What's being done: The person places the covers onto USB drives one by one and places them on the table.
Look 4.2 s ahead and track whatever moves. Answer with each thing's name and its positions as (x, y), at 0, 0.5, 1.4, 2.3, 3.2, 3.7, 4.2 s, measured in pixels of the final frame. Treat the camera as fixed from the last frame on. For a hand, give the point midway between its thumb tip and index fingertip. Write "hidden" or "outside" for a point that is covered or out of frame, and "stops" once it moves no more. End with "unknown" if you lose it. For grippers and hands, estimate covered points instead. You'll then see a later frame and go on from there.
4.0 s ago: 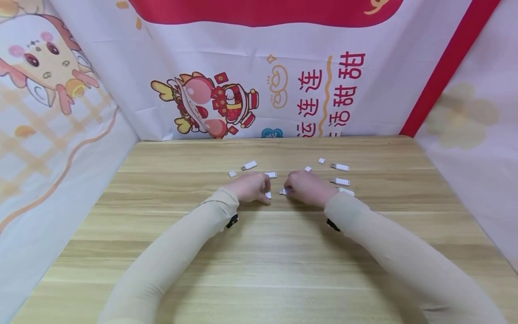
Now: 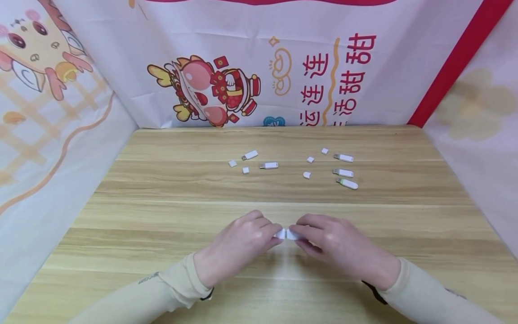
white USB drive: (292, 235) (292, 233) (289, 228) (285, 217) (278, 195) (274, 194) (274, 194)
small white USB cap: (281, 234) (283, 233) (281, 229) (277, 217) (273, 195) (269, 194) (269, 194)
left hand: (275, 237) (278, 236) (276, 228) (275, 219) (269, 197) (265, 196) (264, 196)
right hand: (289, 237) (289, 236) (286, 230) (282, 219) (273, 197) (268, 195) (268, 194)

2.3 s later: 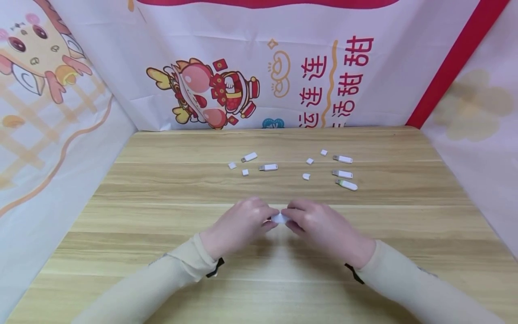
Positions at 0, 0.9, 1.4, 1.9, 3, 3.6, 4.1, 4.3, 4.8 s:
white USB drive: (285, 219) (277, 197) stops
small white USB cap: (277, 219) (272, 197) (268, 196) stops
white USB drive: (270, 167) (270, 167) (270, 167) (270, 167) (270, 167) (266, 167) (270, 168) (277, 170) (291, 190)
small white USB cap: (245, 172) (245, 172) (245, 172) (245, 172) (244, 172) (244, 171) (245, 172) (247, 176) (254, 195)
left hand: (275, 220) (269, 198) (264, 198) (264, 197) (242, 172) (243, 174) (245, 175) (247, 179) (253, 198)
right hand: (282, 221) (273, 199) (268, 197) (268, 196) (269, 166) (263, 170) (268, 172) (275, 173) (288, 192)

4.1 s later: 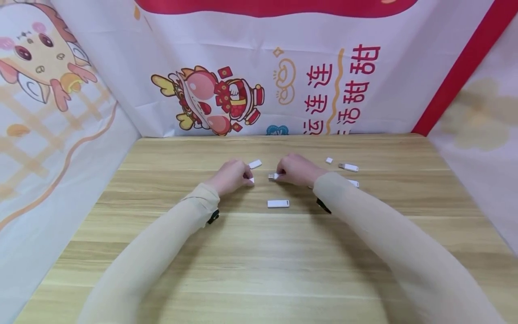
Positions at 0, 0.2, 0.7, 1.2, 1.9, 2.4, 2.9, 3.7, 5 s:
white USB drive: (276, 176) (283, 178) (297, 199) (300, 232) (306, 246) (307, 249) (307, 251) (306, 250) (299, 241)
small white USB cap: (251, 180) (253, 184) (260, 204) (277, 234) (287, 252) (290, 251) (291, 251) (293, 250) (290, 242)
left hand: (250, 182) (252, 187) (259, 207) (275, 235) (283, 254) (286, 253) (287, 252) (289, 253) (287, 244)
right hand: (273, 179) (280, 181) (294, 201) (297, 234) (303, 248) (303, 252) (302, 253) (299, 253) (295, 243)

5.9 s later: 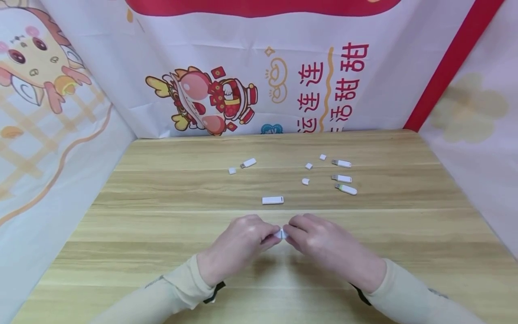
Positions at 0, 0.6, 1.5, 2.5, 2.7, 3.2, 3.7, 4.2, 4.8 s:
white USB drive: (285, 234) (282, 242) (275, 198) (273, 185) stops
small white USB cap: (278, 234) (275, 243) (267, 198) (268, 186) stops
left hand: (274, 238) (273, 245) (266, 201) (264, 187) (264, 187) (264, 188) (264, 188) (247, 172) (227, 169)
right hand: (283, 234) (280, 245) (271, 203) (269, 184) (269, 185) (270, 186) (269, 187) (269, 163) (258, 156)

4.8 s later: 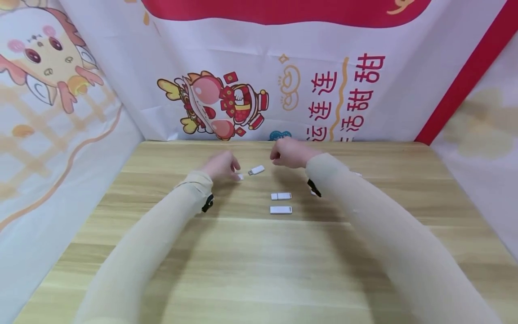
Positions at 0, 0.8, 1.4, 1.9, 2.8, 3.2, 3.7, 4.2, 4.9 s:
white USB drive: (257, 170) (257, 171) (265, 163) (286, 168) (319, 242) (320, 251) (317, 258) (313, 260) (311, 258)
small white USB cap: (240, 176) (240, 177) (241, 176) (253, 185) (280, 248) (289, 261) (294, 262) (294, 260) (298, 257)
left hand: (236, 175) (240, 178) (239, 178) (251, 187) (278, 248) (285, 261) (291, 262) (291, 260) (296, 258)
right hand: (269, 162) (252, 172) (263, 167) (283, 173) (316, 243) (317, 253) (313, 258) (310, 260) (306, 261)

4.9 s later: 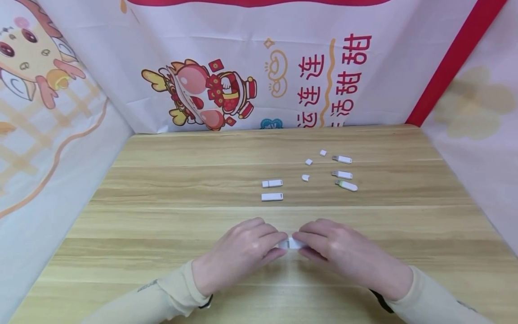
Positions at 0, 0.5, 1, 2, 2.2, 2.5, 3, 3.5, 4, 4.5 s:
white USB drive: (295, 243) (296, 244) (297, 243) (293, 240) (292, 239) (291, 238) (287, 211) (278, 169) (273, 161) (272, 170)
small white USB cap: (284, 243) (286, 244) (287, 244) (286, 240) (285, 240) (283, 239) (278, 211) (270, 170) (268, 161) (267, 170)
left hand: (282, 244) (284, 246) (285, 245) (283, 240) (282, 238) (281, 237) (279, 213) (269, 172) (266, 164) (264, 172)
right hand: (291, 246) (293, 245) (292, 245) (290, 241) (288, 240) (288, 239) (282, 214) (271, 175) (269, 163) (269, 169)

